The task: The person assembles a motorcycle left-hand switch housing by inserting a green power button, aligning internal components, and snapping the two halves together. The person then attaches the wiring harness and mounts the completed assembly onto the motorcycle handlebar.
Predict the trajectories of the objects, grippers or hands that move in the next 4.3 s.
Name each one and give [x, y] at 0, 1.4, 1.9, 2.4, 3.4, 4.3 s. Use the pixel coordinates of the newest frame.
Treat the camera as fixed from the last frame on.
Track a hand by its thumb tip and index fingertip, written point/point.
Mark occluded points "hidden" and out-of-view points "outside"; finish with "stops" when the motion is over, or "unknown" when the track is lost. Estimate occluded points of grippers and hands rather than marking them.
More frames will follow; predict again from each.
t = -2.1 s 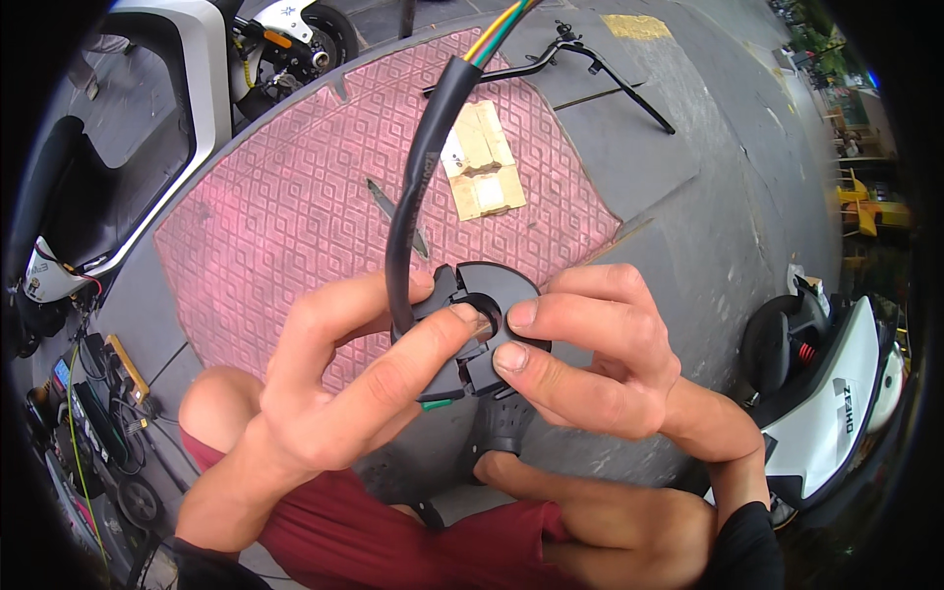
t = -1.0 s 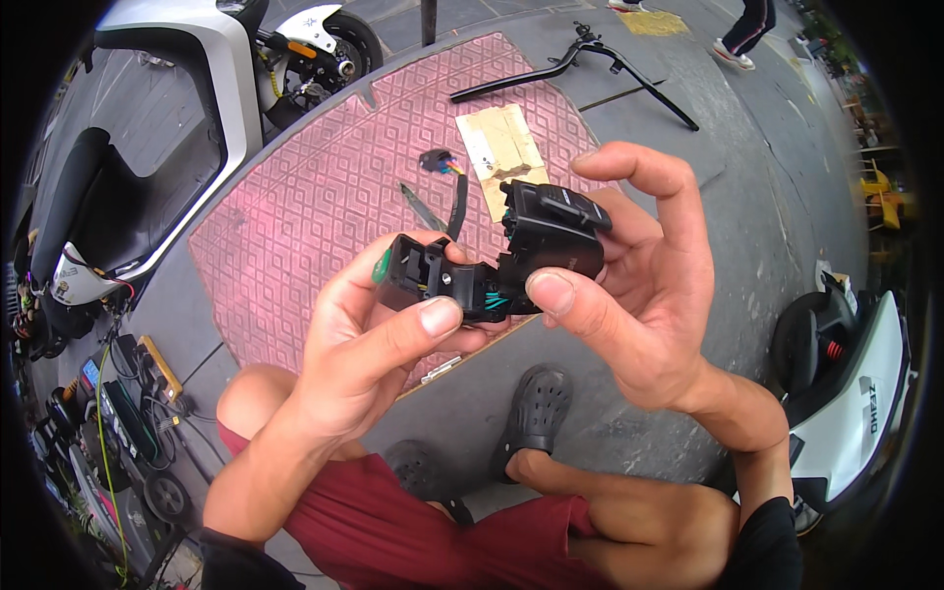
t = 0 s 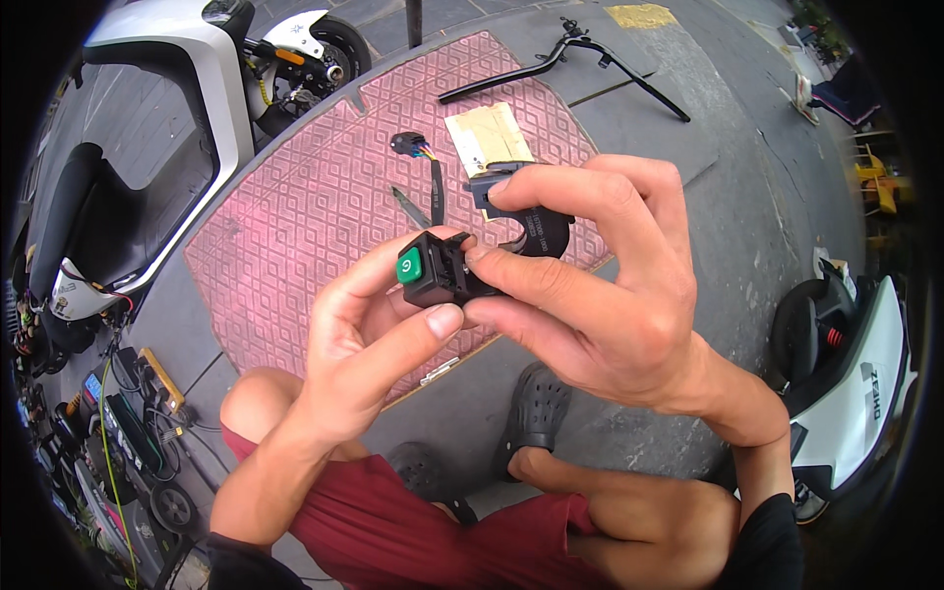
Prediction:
black switch housing with green button and wiring harness: [479, 251] [484, 284] [476, 304] [452, 287] [468, 272] [445, 284]
left hand: [443, 319]/[453, 232] [410, 251]/[471, 257] [478, 356]/[501, 287] [466, 342]/[472, 244] [429, 333]/[425, 228] [442, 345]/[416, 235]
right hand: [513, 306]/[503, 259] [531, 294]/[524, 223] [532, 333]/[523, 320] [503, 333]/[491, 305] [537, 326]/[544, 293] [520, 331]/[514, 309]

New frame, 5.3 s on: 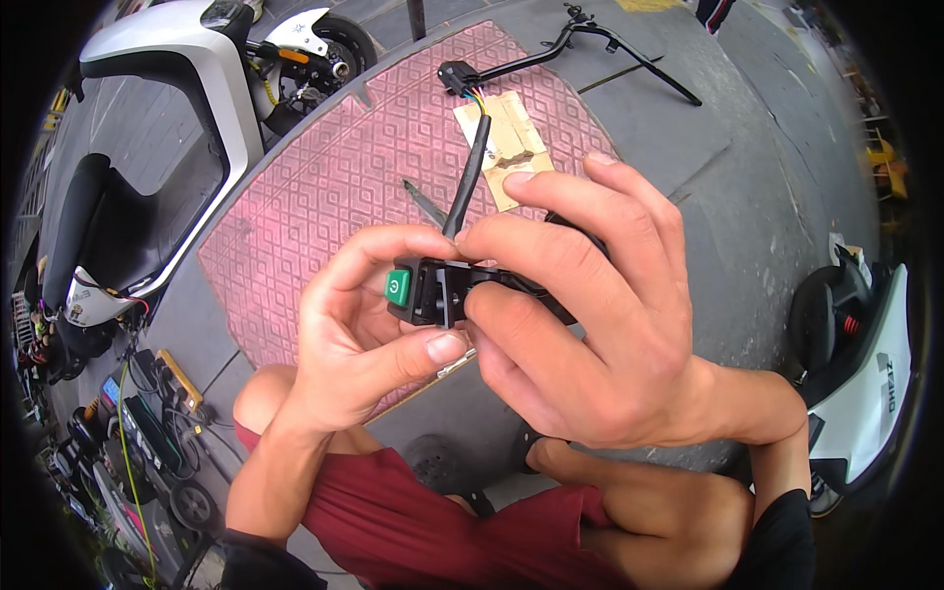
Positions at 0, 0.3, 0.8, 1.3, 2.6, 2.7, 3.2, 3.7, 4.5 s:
black switch housing with green button and wiring harness: [454, 289] [454, 283] [476, 291] [490, 261] [509, 314] [510, 280] [514, 264] [516, 269] [500, 268]
left hand: [454, 349]/[433, 232] [466, 327]/[445, 232] [425, 291]/[431, 232] [469, 323]/[428, 233] [474, 340]/[396, 306] [476, 326]/[405, 250] [446, 320]/[411, 208] [463, 339]/[428, 241] [442, 306]/[418, 250]
right hand: [513, 316]/[514, 295] [501, 310]/[505, 287] [498, 325]/[481, 269] [523, 307]/[562, 129] [488, 308]/[542, 267] [482, 300]/[532, 251] [474, 298]/[505, 230] [481, 303]/[485, 261] [468, 305]/[495, 218]

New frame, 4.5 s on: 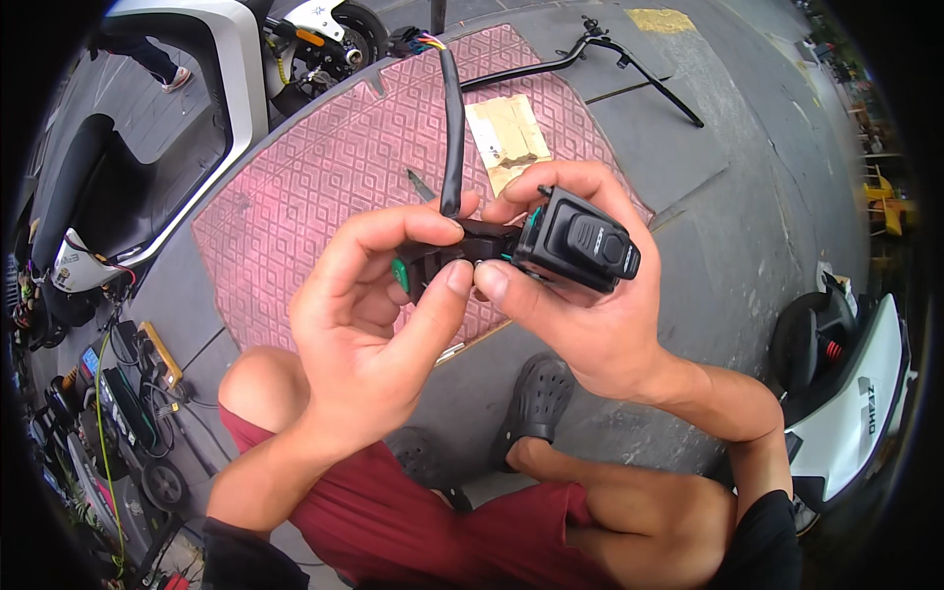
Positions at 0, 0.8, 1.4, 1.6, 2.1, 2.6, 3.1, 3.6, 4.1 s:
black switch housing with green button and wiring harness: [519, 248] [454, 221] [466, 230] [469, 220] [452, 233] [465, 254] [449, 222] [430, 226] [479, 300]
left hand: [456, 282]/[441, 223] [439, 240]/[455, 218] [451, 275]/[474, 234] [465, 299]/[474, 234] [469, 297]/[477, 229] [458, 282]/[475, 242] [459, 277]/[436, 180] [438, 248]/[434, 178] [422, 372]/[438, 235]
right hand: [486, 281]/[519, 200] [481, 260]/[461, 172] [501, 224]/[489, 139] [508, 230]/[493, 149] [512, 263]/[496, 241] [492, 269]/[491, 252] [489, 259]/[483, 239] [491, 257]/[479, 244] [510, 359]/[536, 260]

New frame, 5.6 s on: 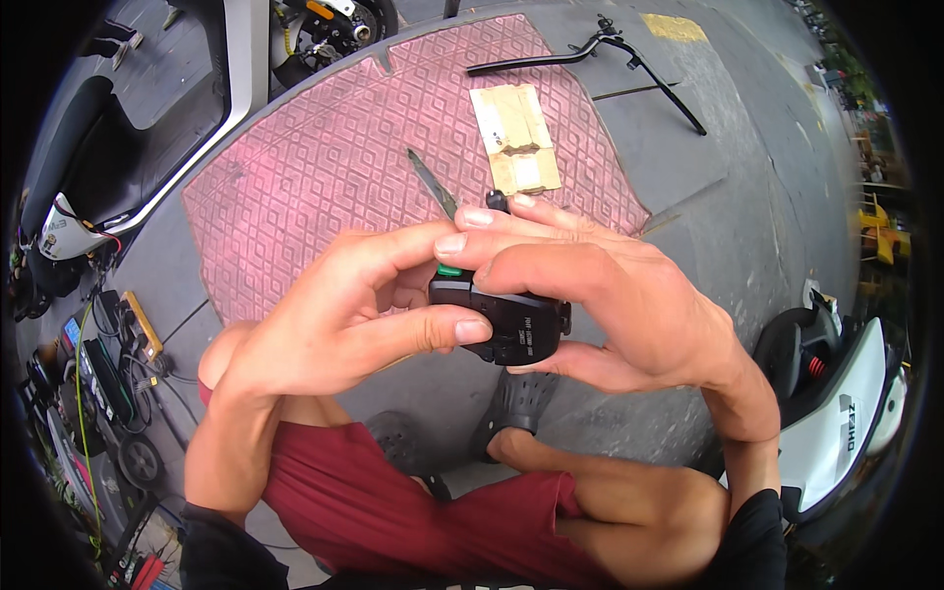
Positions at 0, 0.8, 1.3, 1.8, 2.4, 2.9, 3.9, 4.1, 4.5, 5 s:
black switch housing with green button and wiring harness: [499, 313] [501, 211] [505, 219] [510, 229] [459, 264] [445, 218] [457, 229] [459, 218] [465, 198] [492, 219]
left hand: [472, 335]/[500, 249] [521, 262]/[491, 193] [501, 255]/[497, 190] [485, 250]/[476, 164] [495, 287]/[487, 183] [447, 241]/[441, 159] [443, 238]/[451, 191] [469, 256]/[475, 141] [478, 212]/[446, 162] [437, 190]/[466, 153]
right hand: [519, 366]/[483, 278] [483, 248]/[533, 119] [486, 265]/[511, 139] [484, 284]/[510, 151] [474, 316]/[472, 223] [495, 286]/[503, 173] [492, 279]/[497, 203] [507, 268]/[518, 204] [450, 265]/[492, 131] [469, 306]/[507, 148]

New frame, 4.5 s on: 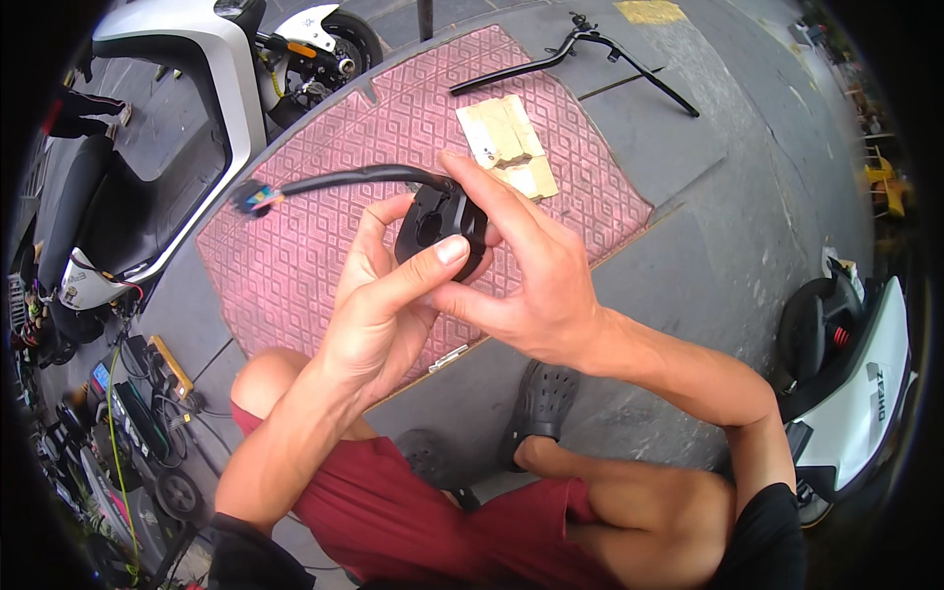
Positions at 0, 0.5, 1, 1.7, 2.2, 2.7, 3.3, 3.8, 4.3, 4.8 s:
black switch housing with green button and wiring harness: [440, 230] [462, 248] [479, 246] [457, 249] [451, 309] [448, 316] [469, 253] [490, 272] [465, 269] [446, 230]
left hand: [451, 243]/[421, 197] [401, 233]/[438, 185] [456, 270]/[435, 196] [430, 238]/[432, 191] [417, 250]/[464, 214] [426, 258]/[466, 210] [430, 255]/[414, 191] [440, 277]/[430, 200] [414, 246]/[432, 200] [398, 215]/[400, 198]
right hand: [437, 293]/[452, 164] [454, 332]/[464, 181] [471, 307]/[467, 191] [455, 307]/[445, 192] [450, 317]/[449, 260] [462, 311]/[462, 283] [470, 292]/[506, 238] [478, 279]/[538, 296] [460, 316]/[500, 284] [460, 289]/[498, 206]

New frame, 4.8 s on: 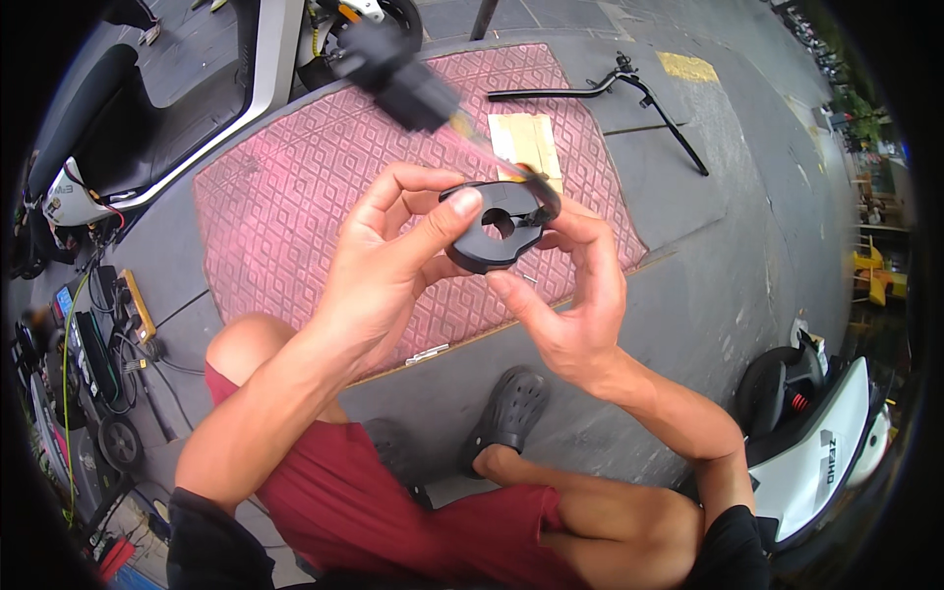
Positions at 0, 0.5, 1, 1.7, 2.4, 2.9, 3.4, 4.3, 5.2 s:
black switch housing with green button and wiring harness: [494, 226] [497, 229] [508, 224] [512, 257] [495, 255] [481, 233] [481, 249] [495, 230] [477, 249]
left hand: [457, 199]/[458, 183] [453, 226]/[453, 195] [446, 207]/[463, 166] [501, 320]/[526, 191] [497, 339]/[491, 174] [486, 314]/[485, 166] [482, 329]/[491, 201] [493, 290]/[489, 160] [460, 261]/[457, 210]
right hand: [488, 285]/[544, 216] [500, 292]/[546, 200] [526, 272]/[502, 202] [574, 229]/[494, 284] [502, 282]/[533, 200] [512, 296]/[522, 181] [487, 310]/[509, 233] [513, 282]/[511, 207] [487, 276]/[494, 224]

